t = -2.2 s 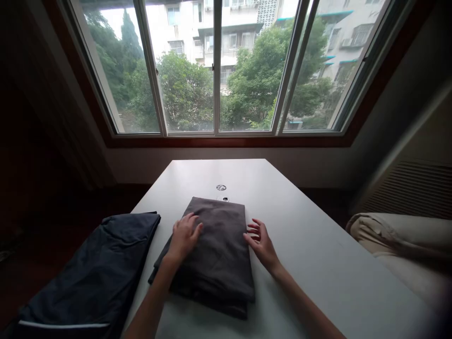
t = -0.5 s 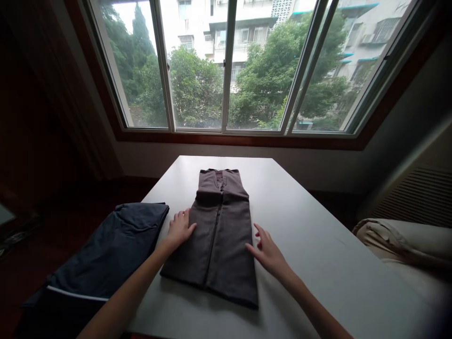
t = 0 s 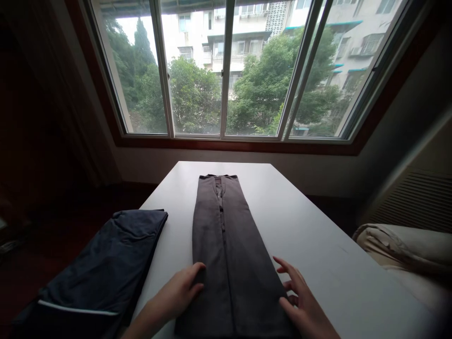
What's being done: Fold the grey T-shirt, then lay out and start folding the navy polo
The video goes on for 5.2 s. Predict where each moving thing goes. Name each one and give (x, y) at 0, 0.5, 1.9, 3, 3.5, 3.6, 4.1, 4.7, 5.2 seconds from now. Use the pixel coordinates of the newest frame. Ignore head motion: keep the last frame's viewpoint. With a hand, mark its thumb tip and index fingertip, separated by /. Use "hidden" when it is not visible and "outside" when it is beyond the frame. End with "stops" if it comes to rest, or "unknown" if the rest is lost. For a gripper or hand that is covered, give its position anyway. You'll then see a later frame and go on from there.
grey T-shirt: (227, 256) (227, 251) (215, 225) (209, 228) (210, 226) (210, 226) (211, 224) (210, 222) (212, 220)
left hand: (199, 284)/(207, 267) (216, 218)/(215, 217) (184, 191)/(182, 189) (142, 277)/(149, 279) unknown
right hand: (280, 297)/(271, 259) (245, 234)/(240, 222) (229, 210)/(228, 204) (228, 209)/(228, 205) (253, 202)/(254, 199) (254, 202)/(256, 201) (248, 201)/(249, 199) (246, 191)/(247, 190) (243, 188)/(238, 186)

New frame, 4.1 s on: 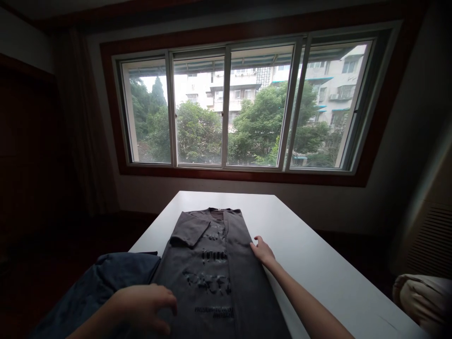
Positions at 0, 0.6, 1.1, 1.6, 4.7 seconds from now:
grey T-shirt: (210, 273) (210, 271) (212, 267) (225, 261) hidden
left hand: outside/(178, 322) (186, 235)/(185, 230) (188, 225)/(186, 221) (201, 222)/(198, 218) unknown
right hand: (253, 243)/(255, 240) (250, 229)/(252, 228) (246, 225)/(241, 222) (258, 222)/(253, 221) unknown

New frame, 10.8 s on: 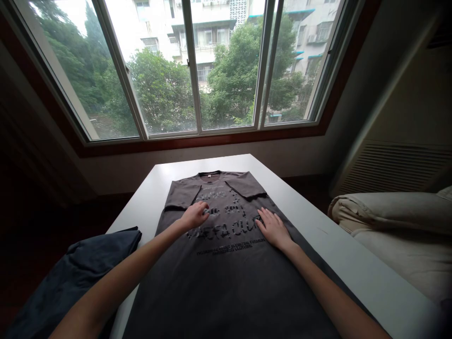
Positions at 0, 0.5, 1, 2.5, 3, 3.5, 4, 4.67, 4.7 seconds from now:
grey T-shirt: (225, 242) (227, 238) (225, 236) (223, 233) (225, 234) (228, 237) (229, 243) stops
left hand: (209, 215)/(209, 210) (200, 202)/(202, 198) (190, 199)/(195, 197) (168, 198)/(164, 195) (168, 199)/(164, 196) unknown
right hand: (258, 222)/(259, 212) (260, 221)/(259, 213) (263, 221)/(260, 212) (246, 196)/(244, 189) (239, 192)/(235, 187) (271, 178)/(269, 174) (288, 185)/(288, 182) unknown

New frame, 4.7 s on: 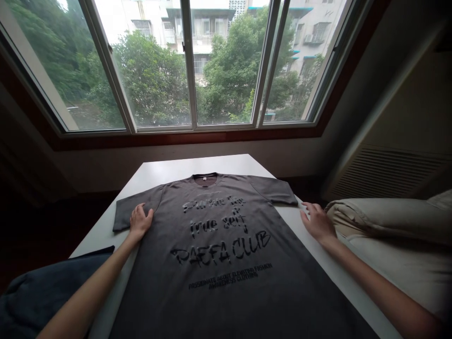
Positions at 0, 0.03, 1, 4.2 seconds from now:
left hand: (151, 210)/(146, 204) (151, 212)/(146, 206) outside unknown

